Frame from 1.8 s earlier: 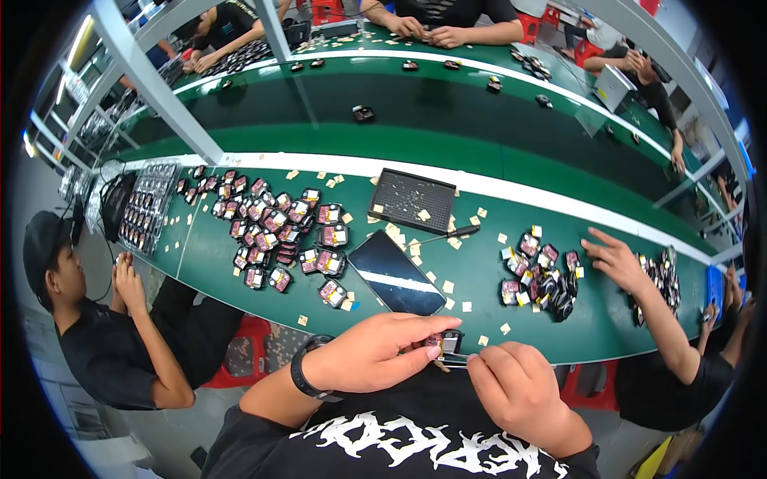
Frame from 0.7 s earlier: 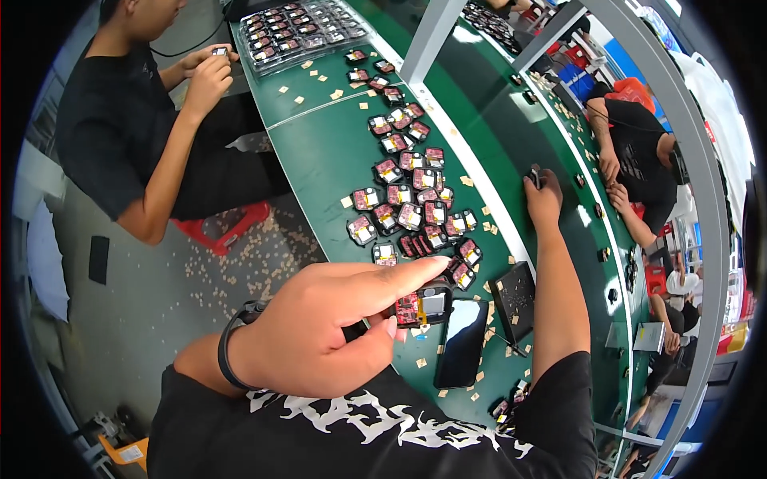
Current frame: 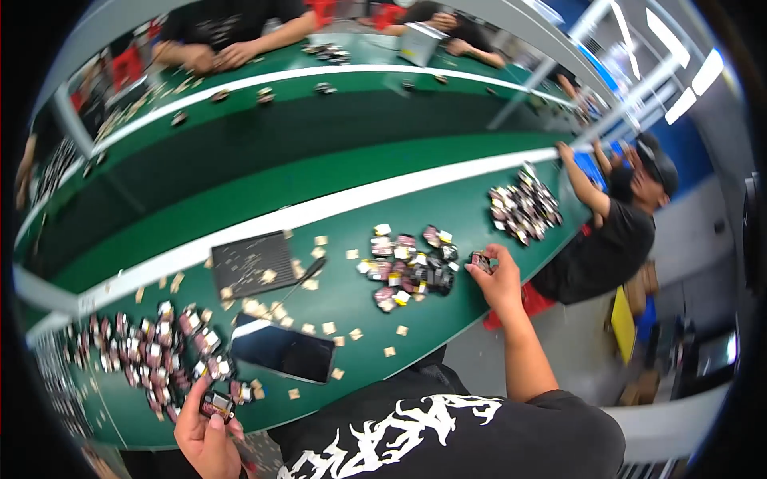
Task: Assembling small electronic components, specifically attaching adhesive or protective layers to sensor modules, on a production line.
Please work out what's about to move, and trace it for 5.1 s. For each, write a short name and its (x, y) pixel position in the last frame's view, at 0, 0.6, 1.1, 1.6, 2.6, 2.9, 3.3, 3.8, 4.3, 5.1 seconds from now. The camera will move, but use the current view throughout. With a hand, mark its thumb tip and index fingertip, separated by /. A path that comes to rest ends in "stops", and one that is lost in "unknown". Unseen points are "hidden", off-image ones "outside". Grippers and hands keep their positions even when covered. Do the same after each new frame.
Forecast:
black module with red circuit board: (217, 406) (283, 391) (359, 361) (389, 371) (359, 395) (356, 394) (358, 400) (332, 409) (299, 384) (357, 395)
metal tweezers: hidden hidden (480, 305) (433, 377) (377, 408) (375, 407) (377, 413) (357, 419) (364, 396) (394, 404)
black module with red circuit board: (482, 261) (547, 252) (555, 241) (555, 241) (555, 241) (555, 241) (555, 241) (555, 241) (555, 241) hidden
stack of beige adhesive backing papers: hidden hidden (468, 295) (432, 388) (361, 422) (358, 422) (360, 429) (346, 436) (355, 406) (382, 419)
left hand: (217, 418)/(205, 380) (282, 401)/(268, 362) (357, 372)/(350, 336) (372, 391)/(389, 343) (338, 414)/(357, 364) (338, 415)/(350, 362) (337, 420)/(356, 369) (332, 420)/(334, 379) (300, 390)/(296, 362) (339, 414)/(352, 364)
right hand: (468, 268)/(485, 248) (539, 255)/(553, 244) (474, 307)/(471, 300) (449, 366)/(452, 361) (407, 399)/(399, 393) (406, 402)/(399, 393) (406, 408)/(400, 398) (398, 429)/(394, 413) (395, 405)/(394, 392) (421, 395)/(413, 390)

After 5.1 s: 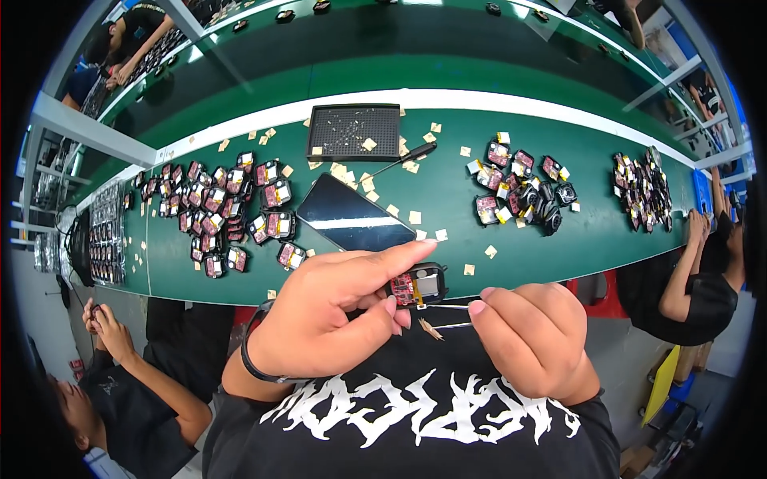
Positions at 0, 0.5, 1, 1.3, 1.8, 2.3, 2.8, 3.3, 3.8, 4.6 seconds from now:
black module with red circuit board: (416, 285) (414, 295) (422, 305) (422, 305) (421, 309) (417, 312) (416, 309) (414, 312) (412, 310) (403, 299)
metal tweezers: (453, 316) (443, 318) (433, 325) (434, 324) (432, 327) (425, 330) (424, 328) (422, 331) stops
stack of beige adhesive backing papers: (430, 329) (416, 330) (406, 336) (406, 335) (404, 338) (398, 341) stops
left hand: (384, 301)/(425, 243) (373, 314)/(425, 258) (370, 319)/(434, 270) (373, 317)/(435, 269) (375, 320)/(435, 272) (369, 321)/(431, 276) (369, 321)/(427, 270) (371, 323)/(427, 274) (382, 320)/(429, 279) (369, 311)/(406, 268)
right hand: (488, 318)/(484, 304) (477, 324)/(473, 310) (467, 327)/(461, 313) (467, 327)/(461, 313) (466, 332)/(461, 317) (460, 341)/(454, 323) (456, 335)/(455, 320) (453, 338)/(452, 323) stops

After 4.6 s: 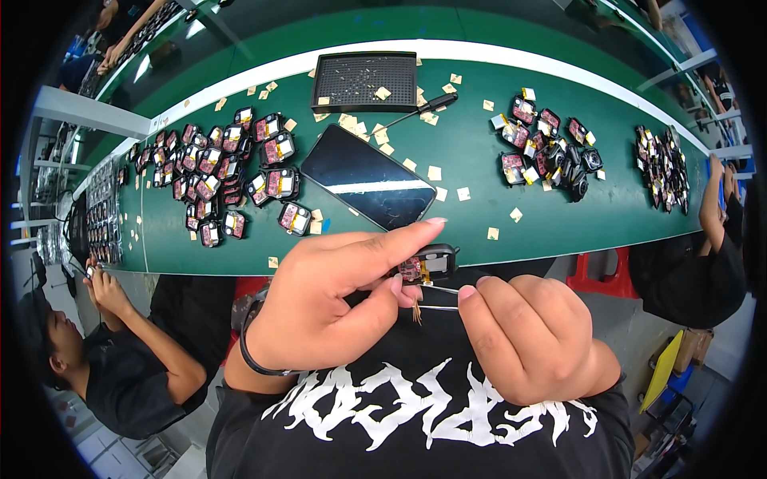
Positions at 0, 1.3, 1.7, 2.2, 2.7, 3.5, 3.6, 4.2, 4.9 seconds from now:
black module with red circuit board: (427, 265) (263, 187) (206, 165) (201, 171) hidden hidden hidden hidden hidden
metal tweezers: (443, 299) (522, 237) (554, 182) (513, 101) (475, 183) (477, 238) (477, 237) (483, 228) (477, 233)
black module with red circuit board: (524, 110) (524, 110) (524, 110) (524, 113) (448, 195) (437, 195) (437, 195) (440, 201) (449, 213)
stack of beige adhesive backing papers: (417, 313) (504, 229) (538, 161) (499, 164) (448, 168) (478, 206) (478, 205) hidden hidden
left hand: (386, 279)/(432, 227) (263, 200)/(255, 172) (201, 172)/(190, 156) (214, 178)/(201, 159) (445, 220)/(441, 163) (434, 210)/(439, 175) (435, 210)/(438, 175) (439, 217)/(442, 180) (440, 229)/(453, 195)
right hand: (483, 305)/(481, 290) (524, 243)/(528, 228) (540, 173)/(549, 157) (521, 118)/(520, 81) (458, 195)/(457, 164) (483, 235)/(476, 233) (485, 236)/(476, 233) (476, 243)/(491, 223) (475, 240)/(501, 252)

